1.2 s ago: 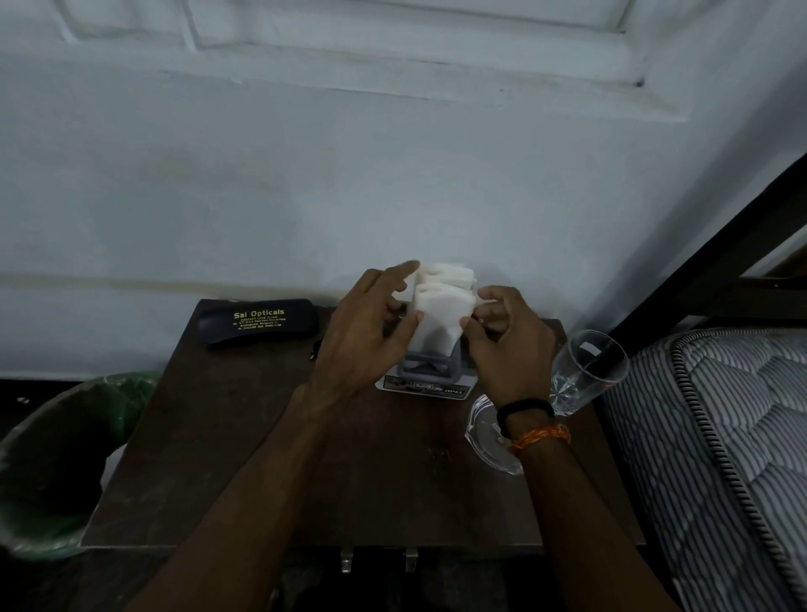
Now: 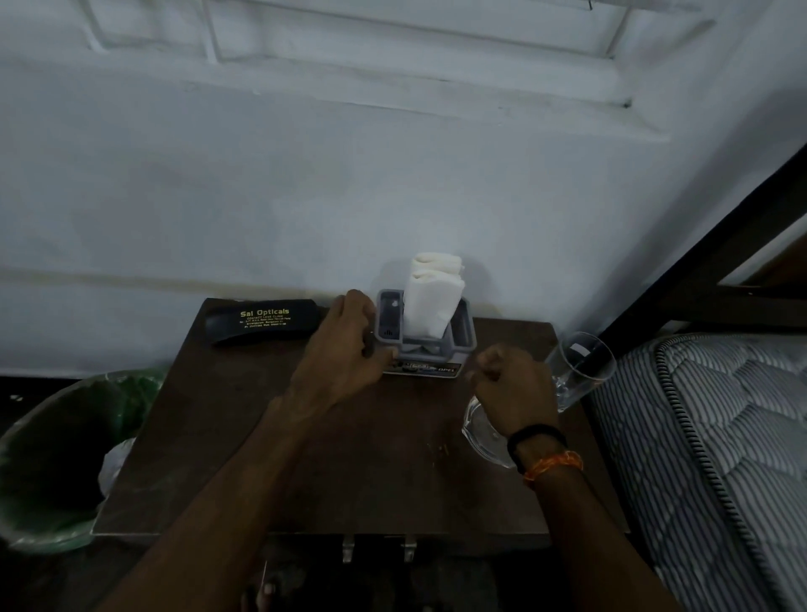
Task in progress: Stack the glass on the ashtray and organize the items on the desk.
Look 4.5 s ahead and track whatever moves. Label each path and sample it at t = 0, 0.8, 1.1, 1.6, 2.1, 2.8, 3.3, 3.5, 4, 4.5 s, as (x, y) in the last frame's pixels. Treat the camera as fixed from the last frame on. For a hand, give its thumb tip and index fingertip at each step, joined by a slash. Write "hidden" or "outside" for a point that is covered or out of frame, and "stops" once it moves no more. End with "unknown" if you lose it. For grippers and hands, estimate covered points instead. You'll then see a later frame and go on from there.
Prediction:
clear drinking glass: (579, 368) (579, 368) (576, 374) (584, 354) (529, 399) (524, 401) (522, 399) (526, 389) (544, 343) (541, 326)
round glass ashtray: (489, 433) (489, 433) (505, 429) (507, 426) (505, 428) (510, 426) (506, 420) (510, 409) (526, 362) (523, 346)
left hand: (395, 350)/(373, 321) (496, 460)/(477, 377) (496, 464)/(495, 396) (502, 462)/(497, 393) (500, 462)/(489, 398) (484, 439)/(484, 415) (466, 430)/(469, 414) (471, 427)/(468, 406) (427, 400)/(424, 395) (389, 383)/(384, 384)
right hand: (476, 370)/(476, 366) (538, 373)/(638, 339) (545, 368)/(611, 344) (561, 346)/(625, 321) (506, 402)/(555, 361) (492, 455)/(532, 402) (476, 440)/(523, 405) (480, 430)/(527, 394) (495, 374)/(538, 347) (490, 353)/(535, 331)

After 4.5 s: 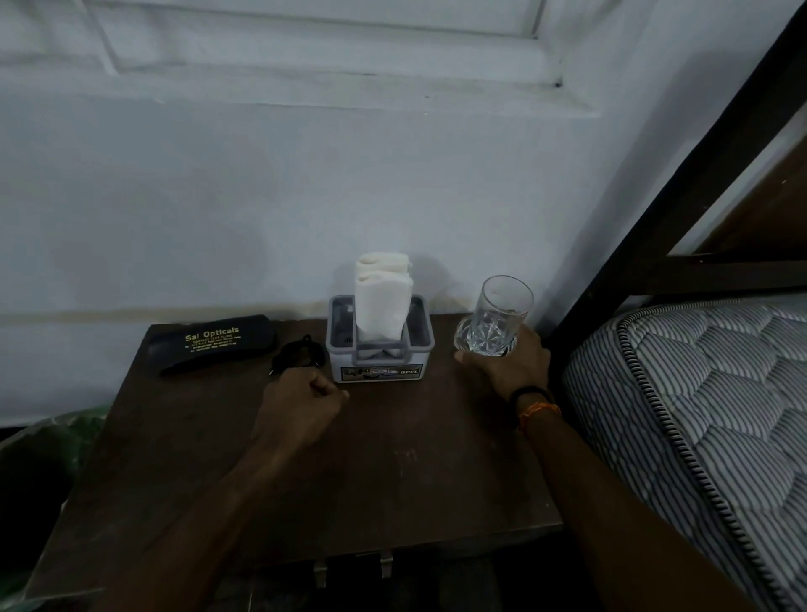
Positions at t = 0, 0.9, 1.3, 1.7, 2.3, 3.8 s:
grey plastic tissue holder: (381, 352) (381, 350) (394, 349) stops
left hand: (345, 392)/(340, 394) (354, 392)/(338, 354) (371, 394)/(362, 354) (257, 364)/(253, 341) (195, 372)/(191, 327) (158, 375)/(175, 330)
right hand: (450, 349)/(495, 321) (394, 373)/(409, 355) (407, 367)/(421, 353) (365, 392)/(372, 398) (283, 375)/(290, 358) (293, 358)/(296, 350)

